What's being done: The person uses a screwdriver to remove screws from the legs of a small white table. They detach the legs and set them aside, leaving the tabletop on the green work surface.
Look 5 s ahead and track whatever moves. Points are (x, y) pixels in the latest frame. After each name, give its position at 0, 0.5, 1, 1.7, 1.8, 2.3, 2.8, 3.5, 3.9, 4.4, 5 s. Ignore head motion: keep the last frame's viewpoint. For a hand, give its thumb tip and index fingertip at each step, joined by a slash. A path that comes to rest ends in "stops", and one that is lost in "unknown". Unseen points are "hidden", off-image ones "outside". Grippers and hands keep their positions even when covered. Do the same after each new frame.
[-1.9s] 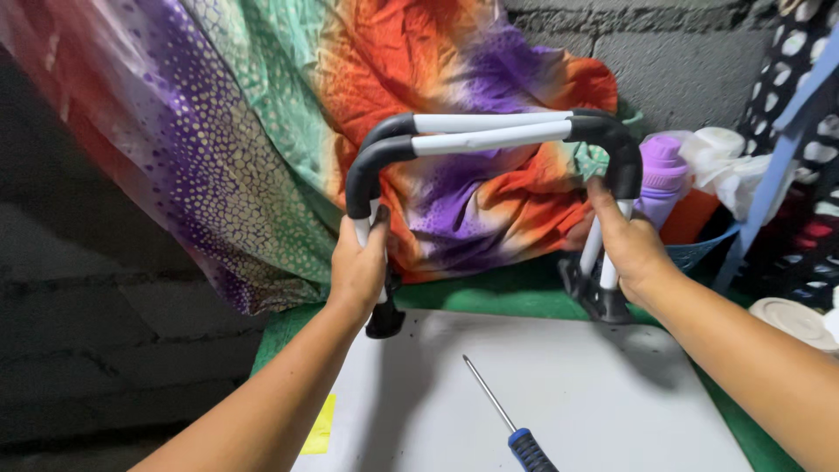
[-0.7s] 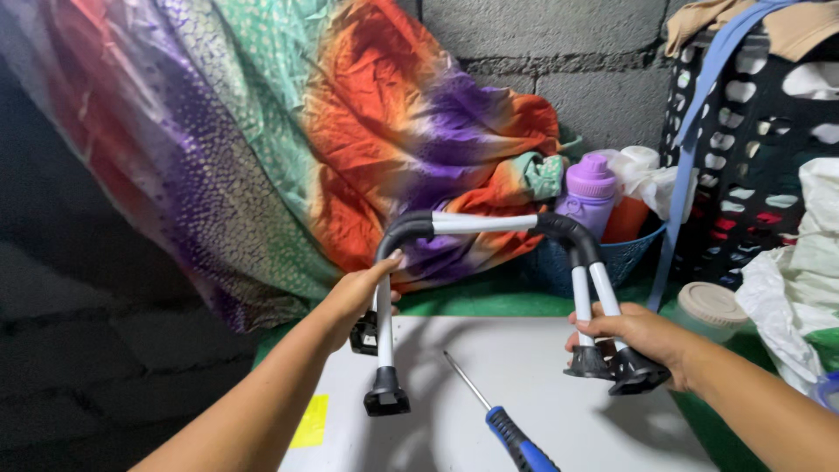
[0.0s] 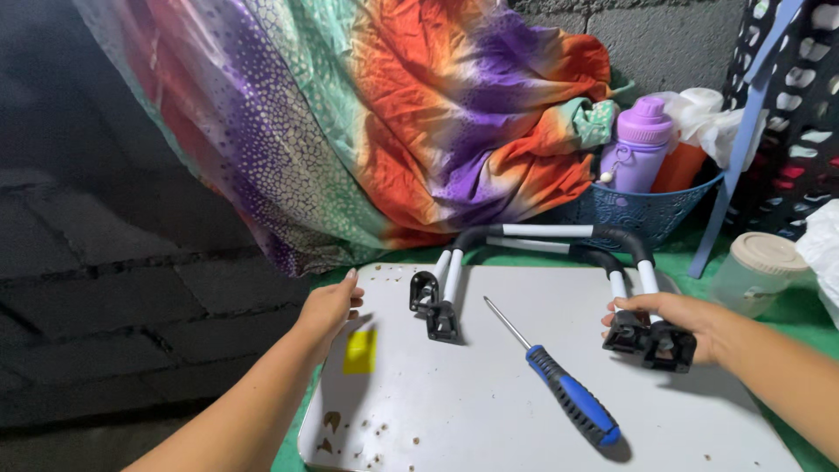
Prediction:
pair of black and white U-shaped table legs: (540, 236) (543, 240) (543, 240) (543, 240) (543, 240) (543, 240) (542, 237) (537, 235) (513, 223) (523, 230) (532, 237)
blue and black screwdriver: (556, 378) (556, 378) (550, 367) (554, 338) (552, 334) (500, 323) (450, 241) (420, 220) (430, 203) (495, 263) (498, 259)
left hand: (354, 275)/(364, 296) (353, 307)/(341, 313) (342, 324)/(338, 314) (488, 267)/(468, 260) (515, 266)/(497, 271) (517, 292)/(508, 293) (458, 253)/(447, 241) (432, 224)/(419, 219) (439, 217)/(424, 201) (504, 267)/(492, 270) (502, 258)/(488, 252)
right hand: (620, 302)/(613, 313) (590, 291)/(604, 283) (548, 386)/(559, 361) (527, 325)/(552, 326) (526, 321)/(548, 321) (537, 316)/(532, 301) (619, 305)/(662, 305) (609, 283)/(605, 291) (599, 240)/(587, 252) (623, 260)/(624, 276) (686, 363)/(733, 352)

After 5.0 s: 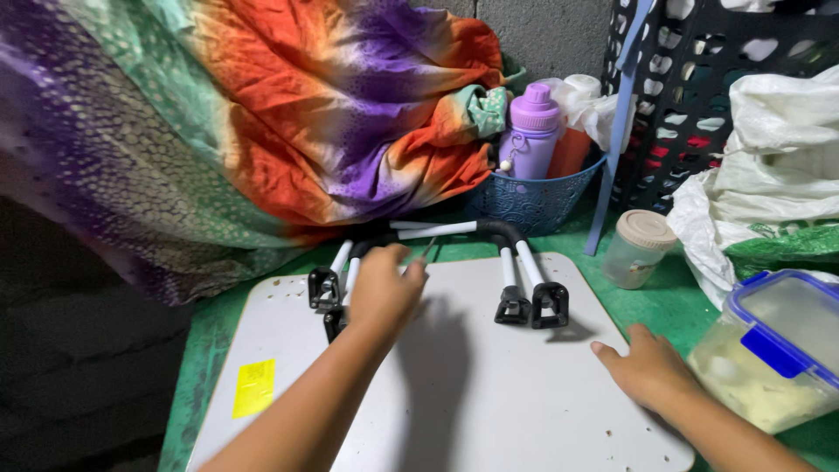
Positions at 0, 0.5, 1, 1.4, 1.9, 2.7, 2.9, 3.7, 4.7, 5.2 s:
blue and black screwdriver: (409, 271) (394, 297) stops
white tabletop with yellow sticker: (439, 367) (456, 372) (454, 374) (455, 368) (460, 369) (455, 355) (452, 349) (476, 305) (475, 267) (477, 316)
left hand: (417, 265)/(403, 258) (245, 348)/(236, 361) (229, 360)/(223, 365) (226, 358)/(221, 365) (205, 368)/(223, 364) (198, 369)/(220, 356) (190, 360)/(215, 349) (136, 248)/(220, 271) (146, 221)/(215, 255) (175, 314)/(201, 326)
right hand: (597, 348)/(634, 331) (620, 337)/(648, 366) (628, 335)/(636, 368) (647, 343)/(645, 336) (668, 350)/(648, 332) (662, 331)/(641, 318) (674, 324)/(645, 313) (724, 276)/(671, 281) (701, 274)/(669, 259) (713, 288)/(667, 302)

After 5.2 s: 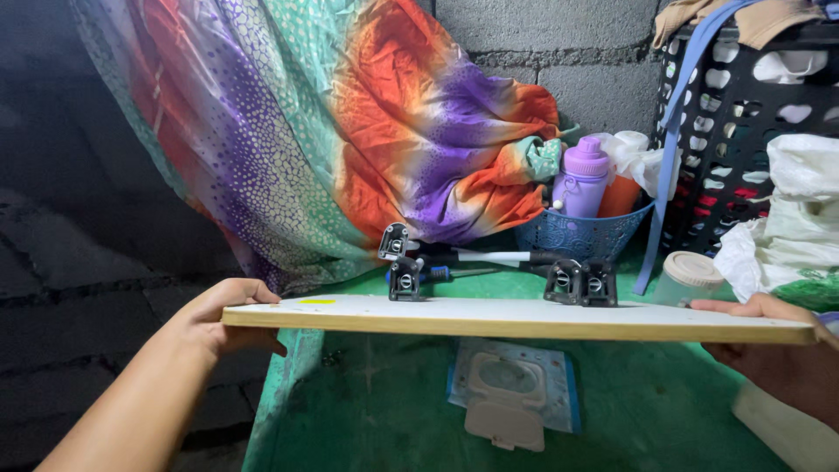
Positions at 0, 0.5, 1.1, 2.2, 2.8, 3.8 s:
white tabletop with yellow sticker: (511, 317) (530, 288) (530, 307) (531, 335) (558, 344) (591, 295)
left hand: (274, 298)/(289, 311) (246, 265)/(287, 280) (222, 270)/(275, 288) (209, 325)/(254, 334) (249, 337)/(298, 310) (385, 325)/(390, 289)
right hand: (730, 308)/(689, 321) (801, 268)/(747, 285) (794, 298)/(763, 323) (832, 353)/(804, 346) (824, 367)/(784, 353) (779, 275)/(805, 275)

